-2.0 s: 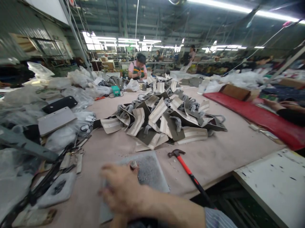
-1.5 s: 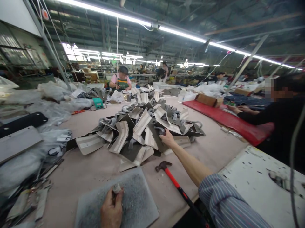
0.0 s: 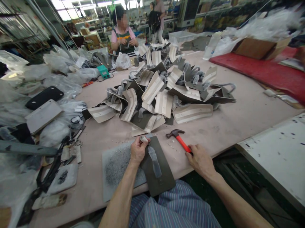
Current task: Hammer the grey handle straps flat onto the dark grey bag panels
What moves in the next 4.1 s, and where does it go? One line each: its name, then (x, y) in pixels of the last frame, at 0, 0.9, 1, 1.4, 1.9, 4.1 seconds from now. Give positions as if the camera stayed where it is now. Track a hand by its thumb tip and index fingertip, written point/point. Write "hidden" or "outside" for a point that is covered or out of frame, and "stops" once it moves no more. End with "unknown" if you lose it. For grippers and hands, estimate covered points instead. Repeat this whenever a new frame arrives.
red and black claw hammer: (186, 148) (233, 100) (211, 121) (182, 148) (185, 150) hidden
small metal punch: (142, 140) (148, 142) (148, 143) (148, 144) (137, 136) (148, 141)
left hand: (148, 140)/(146, 138) (150, 144)/(152, 142) (150, 144)/(152, 142) (149, 145)/(151, 143) (142, 137)/(139, 135) (150, 142)/(151, 139)
right hand: (187, 151)/(188, 148) (193, 128)/(189, 132) unknown

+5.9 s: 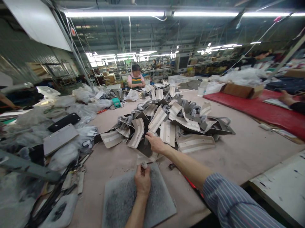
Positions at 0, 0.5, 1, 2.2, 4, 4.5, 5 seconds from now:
red and black claw hammer: (191, 184) (191, 184) (191, 184) (191, 184) (180, 177) (189, 182) (199, 187)
small metal punch: (144, 166) (139, 168) (134, 170) (151, 169) (158, 172) (156, 169) (154, 167)
dark grey bag panel with handle: (146, 146) (149, 162) (154, 184) (166, 203) (173, 206) (169, 191) (166, 179)

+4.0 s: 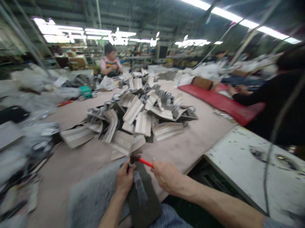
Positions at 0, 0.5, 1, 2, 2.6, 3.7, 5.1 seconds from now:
red and black claw hammer: (152, 165) (160, 168) (168, 170) (168, 170) (165, 168) (165, 142) (165, 171)
small metal punch: (131, 165) (129, 163) (127, 161) (122, 161) (125, 161) (129, 164) hidden
dark grey bag panel with handle: (142, 195) (139, 181) (137, 170) (135, 192) (138, 191) (138, 191) hidden

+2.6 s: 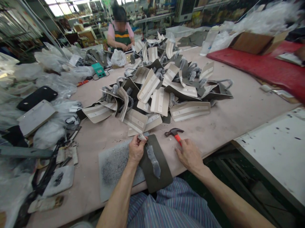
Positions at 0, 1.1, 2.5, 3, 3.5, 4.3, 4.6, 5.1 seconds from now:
red and black claw hammer: (183, 147) (194, 120) (183, 150) stops
small metal punch: (142, 137) (146, 140) hidden (129, 145) (122, 149) (134, 138) (134, 138) (136, 140)
dark grey bag panel with handle: (136, 120) (136, 120) (136, 120) (135, 121) (142, 142) (148, 166) stops
right hand: (177, 148)/(178, 142) (179, 130)/(174, 132) unknown

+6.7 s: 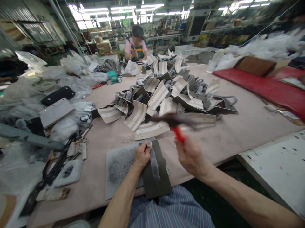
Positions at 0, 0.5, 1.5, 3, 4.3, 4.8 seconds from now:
red and black claw hammer: (183, 148) (182, 153) (187, 158) (199, 123) (189, 157) (189, 157)
small metal punch: (149, 145) (149, 145) (144, 137) (152, 142) hidden (142, 138)
dark grey bag panel with handle: (156, 169) (156, 169) (158, 164) (163, 164) hidden hidden
left hand: (150, 147)/(152, 144) (151, 147)/(152, 144) (149, 139)/(146, 136) (153, 144)/(155, 141) unknown

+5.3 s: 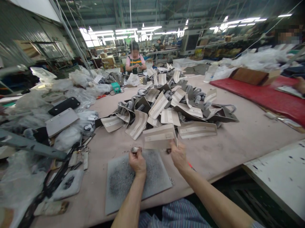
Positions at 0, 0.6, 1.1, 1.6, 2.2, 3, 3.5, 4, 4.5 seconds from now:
red and black claw hammer: (191, 166) (191, 166) (190, 165) (191, 172) (179, 135) (175, 148) (183, 157) (192, 167) (192, 167)
small metal punch: (135, 150) (148, 147) (149, 148) (151, 148) (153, 150) hidden hidden (153, 146) (148, 155)
dark grey bag panel with handle: (160, 137) (158, 175) (161, 176) (161, 176) (161, 176) hidden hidden (166, 164) (167, 178)
left hand: (140, 148)/(139, 149) (152, 148)/(149, 145) (153, 149)/(152, 148) (155, 151)/(155, 149) (156, 152)/(157, 151) unknown
right hand: (170, 141)/(166, 137) (174, 198)/(159, 189) (187, 170)/(184, 163) (181, 162)/(182, 165) (178, 138)/(179, 141) (184, 157)/(185, 159) unknown

